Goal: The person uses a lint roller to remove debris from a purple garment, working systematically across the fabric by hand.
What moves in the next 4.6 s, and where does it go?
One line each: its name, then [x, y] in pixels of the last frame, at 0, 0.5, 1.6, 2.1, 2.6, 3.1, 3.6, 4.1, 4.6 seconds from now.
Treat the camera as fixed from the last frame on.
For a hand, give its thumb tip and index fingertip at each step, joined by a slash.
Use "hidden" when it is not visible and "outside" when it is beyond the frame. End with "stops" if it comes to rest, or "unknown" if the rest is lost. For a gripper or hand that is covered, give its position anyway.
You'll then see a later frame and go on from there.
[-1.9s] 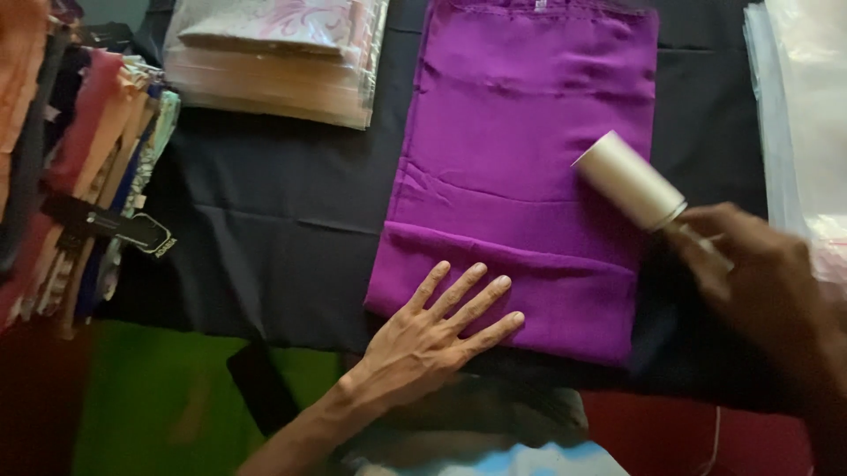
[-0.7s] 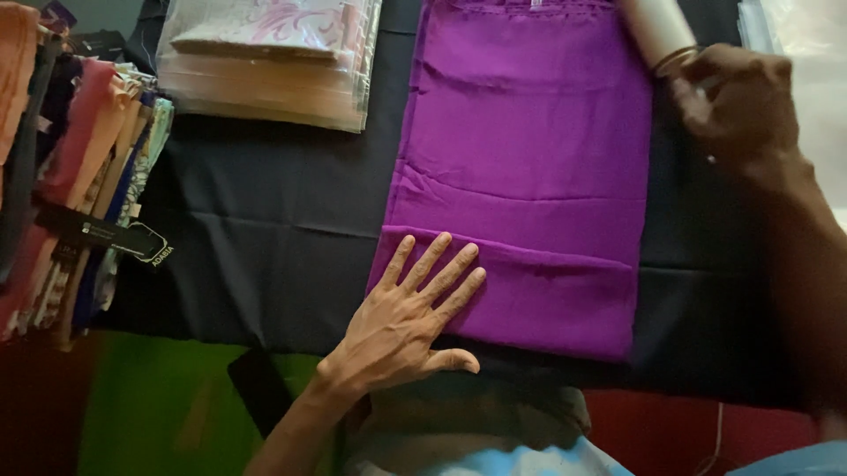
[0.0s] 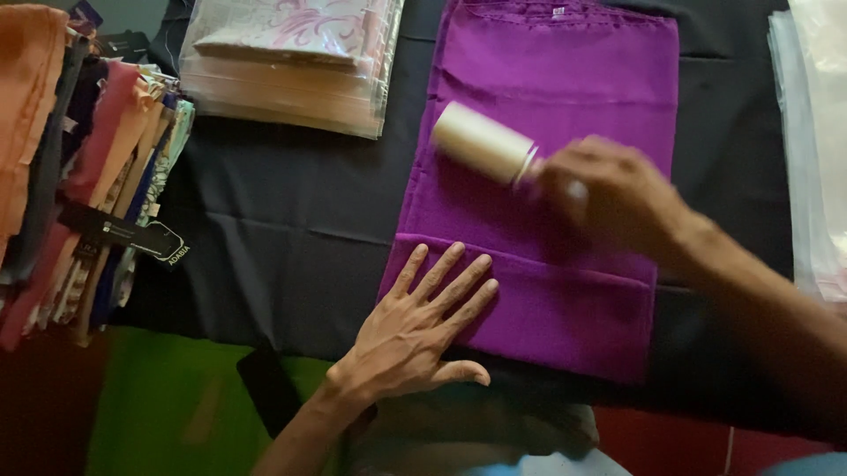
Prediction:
white lint roller: [498, 149] [625, 5] [480, 219] [650, 49] [508, 241] [691, 104] [573, 243] [650, 180] [503, 180]
left hand: [490, 381]/[499, 284] [492, 381]/[502, 281] [493, 377]/[500, 280] [492, 382]/[501, 281] [494, 377]/[500, 277] [494, 379]/[501, 281] [495, 376]/[502, 281] [494, 358]/[473, 273] [493, 352]/[463, 280]
right hand: [562, 180]/[548, 183] [640, 48]/[641, 44] [528, 257]/[519, 242] [672, 96]/[677, 86] [557, 281]/[551, 268] [706, 160]/[714, 153] [612, 302]/[609, 290] [673, 248]/[679, 241] [556, 223]/[550, 221]

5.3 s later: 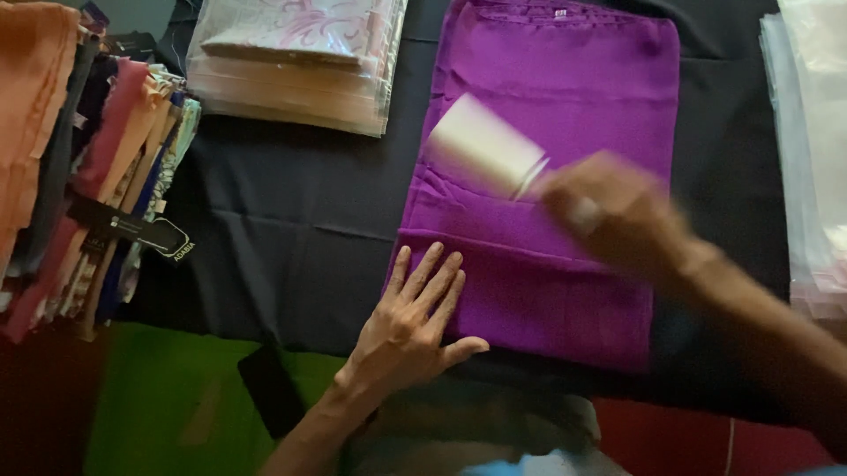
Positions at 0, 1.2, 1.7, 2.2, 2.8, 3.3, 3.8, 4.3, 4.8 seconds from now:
white lint roller: [499, 155] [474, 66] [599, 1] [498, 184] [717, 48] [525, 209] [714, 108] [581, 242] [627, 226]
left hand: [491, 347]/[463, 276] [488, 346]/[461, 273] [489, 350]/[468, 277] [489, 348]/[462, 261] [491, 353]/[473, 272] [491, 358]/[478, 311] [494, 360]/[481, 309] [494, 360]/[479, 309] [419, 270]/[427, 247]
right hand: [562, 191]/[556, 189] [518, 93]/[515, 89] [618, 30]/[616, 33] [543, 220]/[539, 221] [714, 97]/[723, 91] [567, 258]/[562, 264] [703, 165]/[720, 160] [607, 297]/[610, 295] [627, 294]/[629, 291]

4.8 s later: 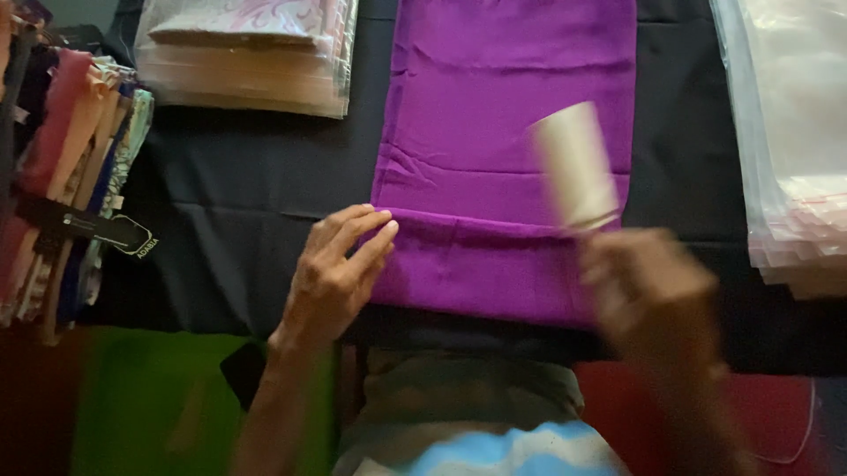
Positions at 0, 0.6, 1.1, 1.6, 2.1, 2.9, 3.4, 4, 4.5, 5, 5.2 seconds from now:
white lint roller: [581, 182] [530, 204] [735, 205] [726, 219] [726, 219] [726, 219] [726, 219] [726, 219] [726, 219] [709, 204] [728, 177]
purple garment: [503, 145] [503, 145] [503, 145] [503, 145] [504, 168] [527, 194] [521, 160] [515, 129] [511, 136] stops
left hand: [391, 251]/[396, 227] [385, 242]/[387, 221] [405, 186]/[397, 160] [445, 21]/[398, 14] [448, 28]/[442, 12] [378, 140]/[407, 104] [374, 96]/[397, 68] [367, 195]/[395, 211] [392, 322]/[397, 305] [399, 262]/[396, 245] [467, 302]/[467, 265]
right hand: [596, 259]/[597, 255] [539, 264]/[541, 264] [710, 254]/[729, 256] [680, 127]/[704, 114] [575, 46]/[619, 34] unknown

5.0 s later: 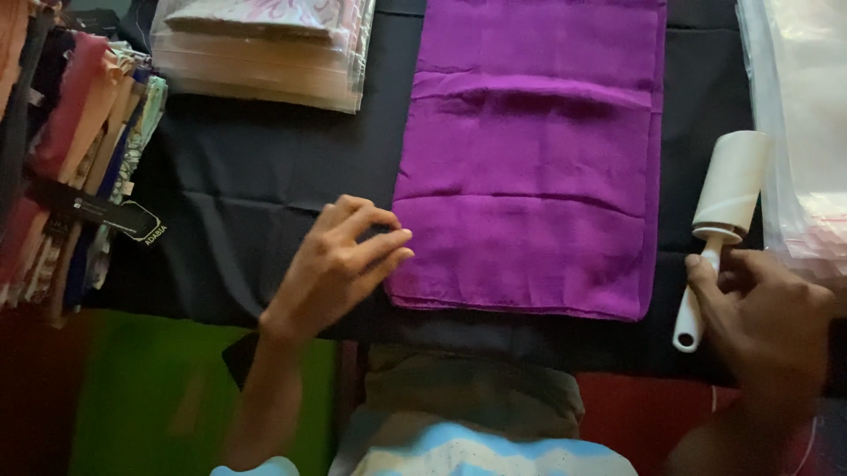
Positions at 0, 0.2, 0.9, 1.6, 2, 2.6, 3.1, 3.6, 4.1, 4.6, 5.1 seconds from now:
white lint roller: [725, 209] [747, 183] [670, 193] [474, 54] [457, 137] [447, 247] [547, 68] [524, 220] [587, 179] [597, 138] [596, 318]
left hand: [412, 254]/[409, 237] [477, 296]/[478, 260] [517, 408]/[535, 331] [419, 303]/[419, 290] [380, 228]/[382, 211] [341, 165]/[434, 137] [397, 3]/[470, 17] [449, 33]/[490, 40] [499, 7]/[552, 20] [552, 26]/[569, 30] [579, 26]/[579, 69]
right hand: [693, 260]/[713, 264] [725, 249]/[727, 252] [683, 257]/[676, 259] [528, 69]/[520, 54] [518, 153]/[504, 135] [510, 261]/[492, 252] [598, 95]/[591, 75] [582, 236]/[566, 220] [655, 204]/[647, 193] [657, 157]/[642, 141] [672, 318]/[643, 307]

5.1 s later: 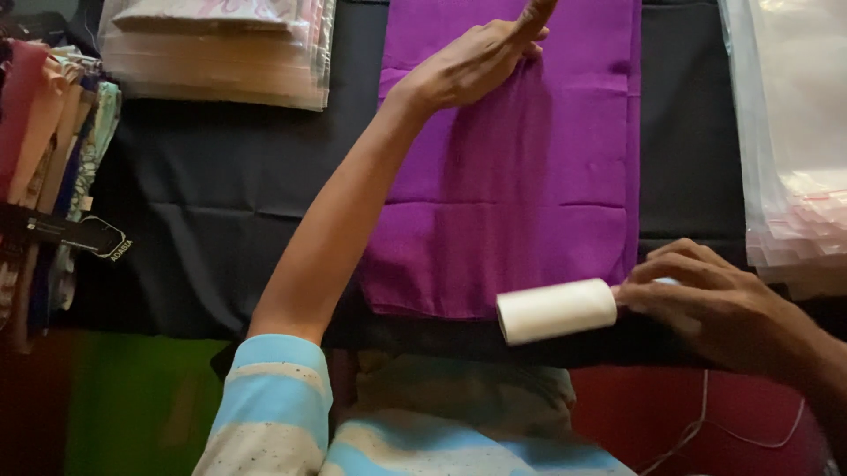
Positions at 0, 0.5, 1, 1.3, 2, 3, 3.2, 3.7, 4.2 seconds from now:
white lint roller: [573, 308] [616, 98] [628, 326] [709, 277] [660, 234] [419, 283] [419, 283] [420, 279] [463, 257]
left hand: [538, 6]/[549, 50] [627, 1]/[625, 21] [609, 51]/[648, 36] [556, 230]/[539, 166] [391, 287]/[404, 275] [385, 267]/[382, 245] [385, 269]/[383, 247] [389, 267]/[385, 242] [389, 267]/[383, 239]
right hand: [651, 303]/[622, 293] [678, 112]/[667, 99] [707, 313]/[677, 317] [757, 332]/[738, 319] [619, 290]/[665, 269] [456, 329]/[457, 312] [459, 335]/[461, 325] [436, 357]/[447, 318] [480, 335]/[478, 306]

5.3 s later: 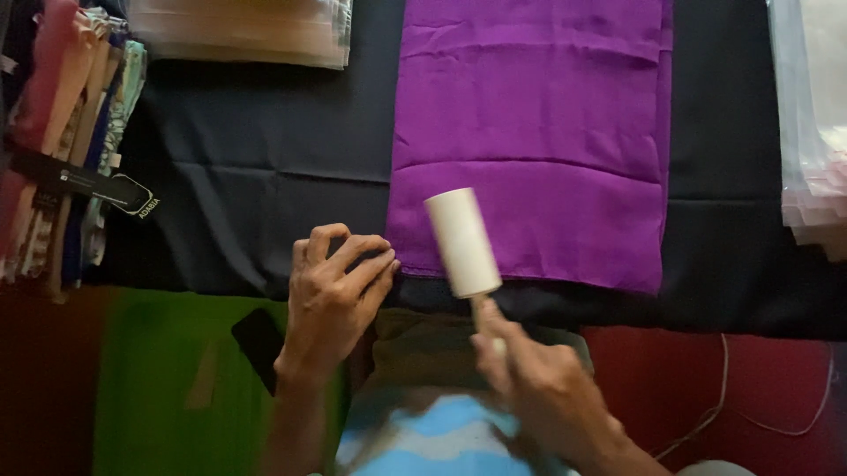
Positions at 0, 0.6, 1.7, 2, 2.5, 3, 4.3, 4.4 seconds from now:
white lint roller: [467, 260] [604, 232] [473, 170] [451, 160] [733, 145] [471, 109] [673, 35] [709, 43]
left hand: [394, 263]/[393, 258] [391, 262]/[393, 253] [390, 182]/[391, 156] [399, 183]/[399, 156] [405, 172]/[403, 132] [427, 137]/[427, 64] [436, 96]/[423, 29] [434, 89]/[424, 28]
right hand: [483, 352]/[484, 312] [588, 338]/[602, 315] [490, 277]/[490, 237] [461, 249]/[462, 226] [689, 220]/[711, 194] [476, 184]/[483, 164] [645, 107]/[648, 85] [671, 100]/[682, 81]

